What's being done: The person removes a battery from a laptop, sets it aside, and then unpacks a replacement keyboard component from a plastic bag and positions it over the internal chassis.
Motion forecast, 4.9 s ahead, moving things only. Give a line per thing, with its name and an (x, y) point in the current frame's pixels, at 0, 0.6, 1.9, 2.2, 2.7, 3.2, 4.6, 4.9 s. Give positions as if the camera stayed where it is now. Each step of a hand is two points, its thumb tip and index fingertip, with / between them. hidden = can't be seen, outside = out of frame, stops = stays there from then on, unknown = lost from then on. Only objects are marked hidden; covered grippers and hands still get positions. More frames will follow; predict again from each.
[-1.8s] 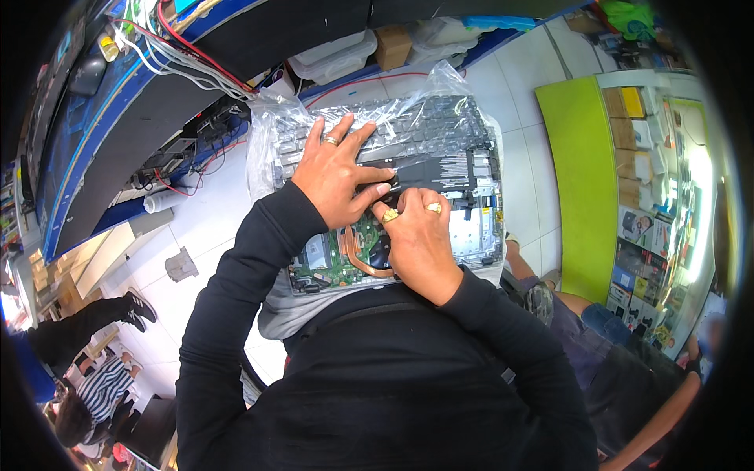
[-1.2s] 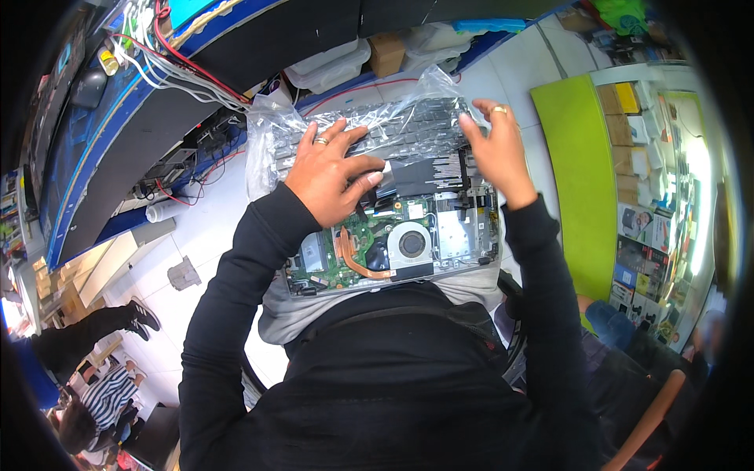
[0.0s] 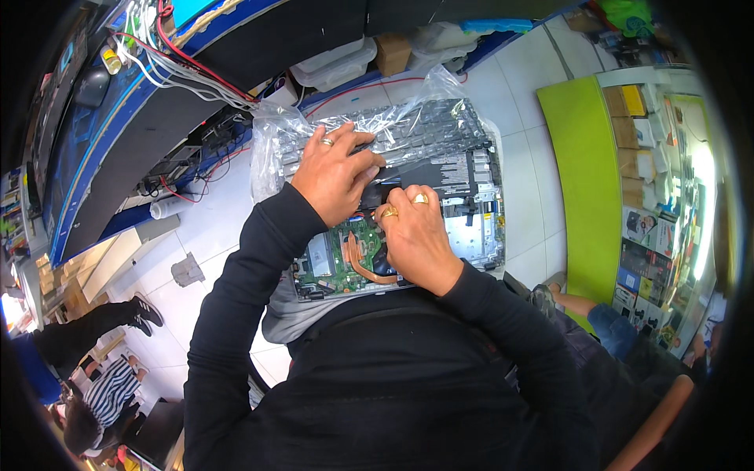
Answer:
black laptop keyboard: (386, 138) (388, 134) (386, 141) (394, 141) (401, 142) (405, 171) (434, 233) (434, 239)
clear plastic bag: (368, 122) (373, 119) (379, 119) (383, 113) (382, 114) (390, 142) (421, 199) (421, 202)
opened laptop with exposed motherboard: (395, 235) (395, 235) (395, 235) (398, 232) (401, 234) (403, 246) (426, 280) (427, 281)
left hand: (367, 172)/(377, 164) (363, 163)/(374, 156) (285, 150)/(270, 151) (291, 148)/(292, 140) (280, 147)/(275, 139) (259, 184)/(245, 179) (249, 242)/(230, 219) (250, 234)/(231, 214)
right hand: (390, 228)/(388, 221) (459, 103)/(473, 96) (481, 128)/(492, 116) (495, 128)/(497, 116) (517, 121)/(507, 114) (487, 135)/(481, 131) (567, 201)/(560, 186) (567, 199)/(572, 187)

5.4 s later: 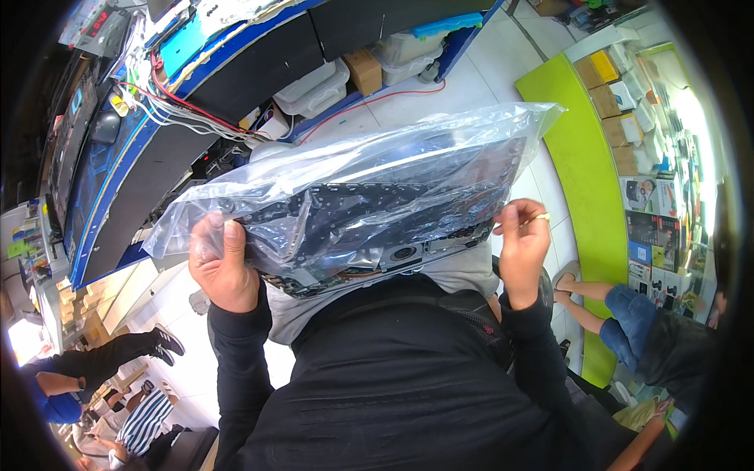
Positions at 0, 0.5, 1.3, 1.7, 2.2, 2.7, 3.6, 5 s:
black laptop keyboard: (375, 219) (380, 214) (385, 186) (387, 182) (392, 182) (394, 196) (409, 209) (406, 209)
clear plastic bag: (359, 188) (366, 179) (372, 147) (373, 143) (377, 144) (386, 158) (404, 163) (399, 162)
opened laptop with exposed motherboard: (379, 256) (380, 255) (380, 250) (381, 248) (381, 252) (372, 264) (369, 273) (370, 271)
right hand: (501, 209)/(510, 202) (480, 227)/(491, 221) (526, 179)/(516, 171) (532, 177)/(527, 168) (532, 184)/(530, 173) (535, 209)/(534, 201) (537, 262)/(529, 229) (541, 221)/(531, 225)

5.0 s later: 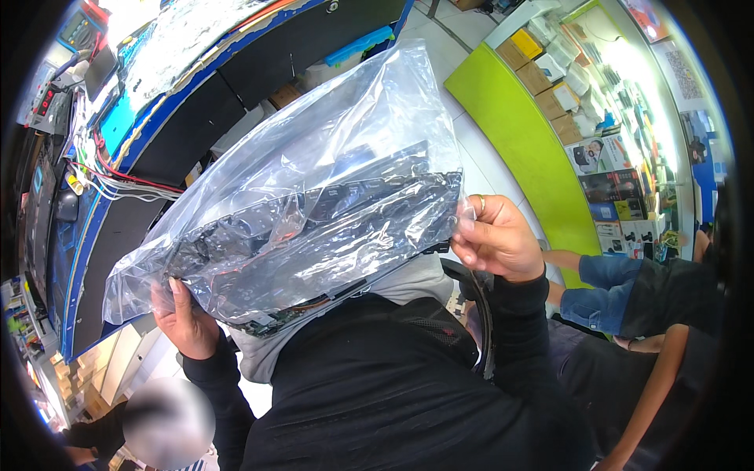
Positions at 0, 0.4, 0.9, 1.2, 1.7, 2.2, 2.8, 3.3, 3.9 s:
black laptop keyboard: (324, 241) (328, 242) (313, 226) (309, 224) (305, 218) (299, 225) (293, 218) (292, 220) (300, 218)
clear plastic bag: (309, 200) (312, 200) (295, 187) (287, 185) (273, 183) (271, 188) (272, 172) (269, 170) (277, 164)
opened laptop with exposed motherboard: (316, 301) (319, 301) (317, 286) (311, 282) (312, 281) (305, 282) (304, 278) (303, 276) (311, 272)
right hand: (463, 220)/(453, 227) (468, 226)/(453, 227) (455, 197)/(447, 185) (456, 177)/(446, 165) (455, 163)/(426, 161) (439, 135)/(410, 147) (436, 126)/(412, 129) (433, 117)/(413, 120) (440, 121)/(418, 108)

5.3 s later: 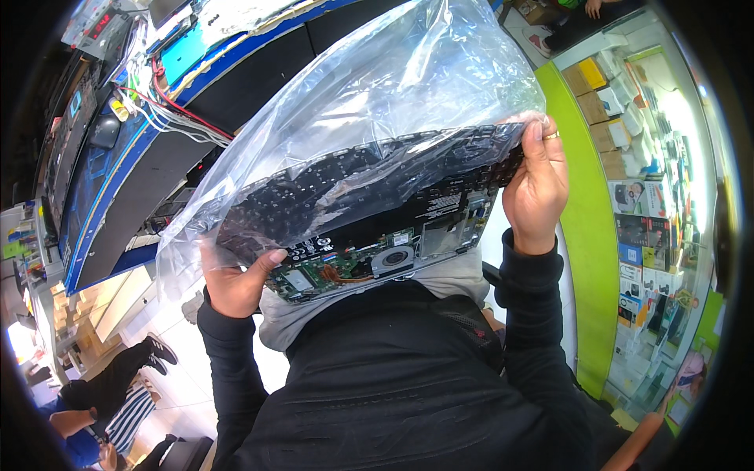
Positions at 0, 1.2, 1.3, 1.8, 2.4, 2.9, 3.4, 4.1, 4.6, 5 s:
black laptop keyboard: (375, 188) (366, 184) (367, 184) (364, 182) (364, 182) (364, 182) (360, 181) (370, 177) (372, 171) (374, 171)
clear plastic bag: (365, 125) (358, 121) (358, 121) (353, 122) (353, 123) (353, 123) (350, 120) (369, 99) (368, 95) (363, 106)
opened laptop with exposed motherboard: (375, 243) (371, 242) (371, 242) (371, 241) (371, 241) (371, 241) (368, 240) (392, 238) (395, 236) (388, 237)
left hand: (279, 252)/(239, 206) (273, 247)/(237, 202) (274, 247)/(237, 202) (276, 247)/(237, 202) (275, 247)/(235, 199) (275, 246)/(236, 203) (273, 246)/(235, 202) (268, 243)/(230, 204) stops
right hand: (539, 129)/(517, 112) (530, 121)/(514, 113) (529, 122)/(513, 114) (519, 117)/(507, 111) (518, 115)/(506, 108) (519, 115)/(503, 111) (513, 116)/(501, 112) (498, 129)/(493, 129) (498, 131)/(498, 127) (499, 115)/(484, 111)

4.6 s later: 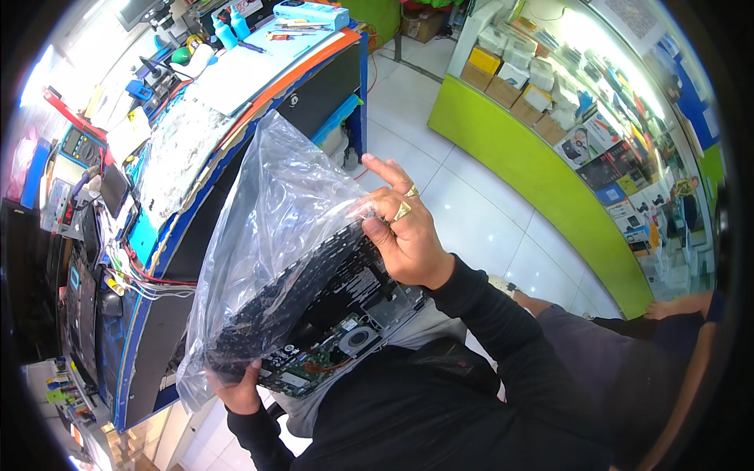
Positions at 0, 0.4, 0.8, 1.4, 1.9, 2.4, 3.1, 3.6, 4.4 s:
black laptop keyboard: (297, 292) (298, 291) (296, 292) (291, 294) (292, 295) (286, 300) stops
clear plastic bag: (269, 238) (270, 247) (270, 249) (266, 253) (266, 256) (261, 261) (259, 267) (259, 267) (256, 262)
opened laptop with exposed motherboard: (333, 331) (329, 333) (326, 336) (319, 338) (316, 340) stops
right hand: (364, 221)/(365, 216) (366, 201)/(356, 202) (366, 200)/(355, 197) (371, 195)/(357, 194) (376, 194)/(362, 190) (385, 187)/(367, 186) (386, 185)/(369, 185) (387, 186)/(371, 186) (376, 185)/(365, 182)

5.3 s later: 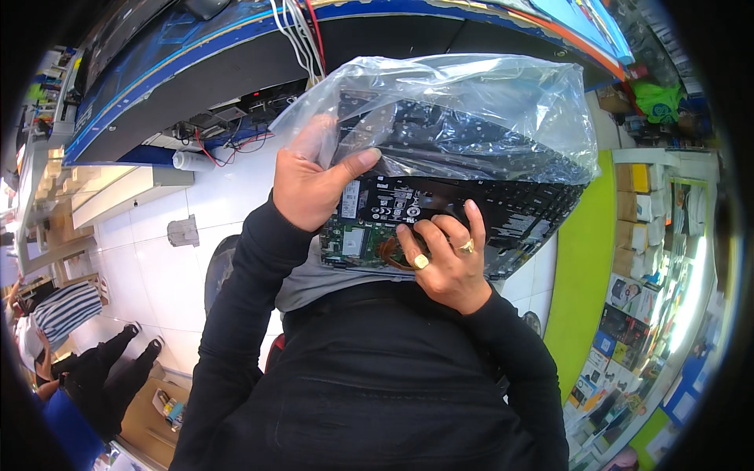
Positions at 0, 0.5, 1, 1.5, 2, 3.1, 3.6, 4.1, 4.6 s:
opened laptop with exposed motherboard: (424, 224) (414, 224) (413, 224) (415, 224) (412, 224) (421, 223) (446, 222) (446, 218) (419, 224)
left hand: (372, 156)/(364, 113) (377, 159)/(372, 116) (377, 160)/(371, 117) (376, 159)/(370, 118) (376, 156)/(370, 117) (374, 155)/(369, 113) (333, 143)/(328, 115) (362, 151)/(353, 115) (376, 157)/(371, 115)
right hand: (410, 247)/(409, 233) (417, 240)/(413, 232) (414, 241)/(411, 232) (410, 242)/(414, 236) (415, 239)/(411, 234) (408, 240)/(398, 226) (393, 247)/(399, 235) (405, 247)/(405, 238) (412, 245)/(409, 236)

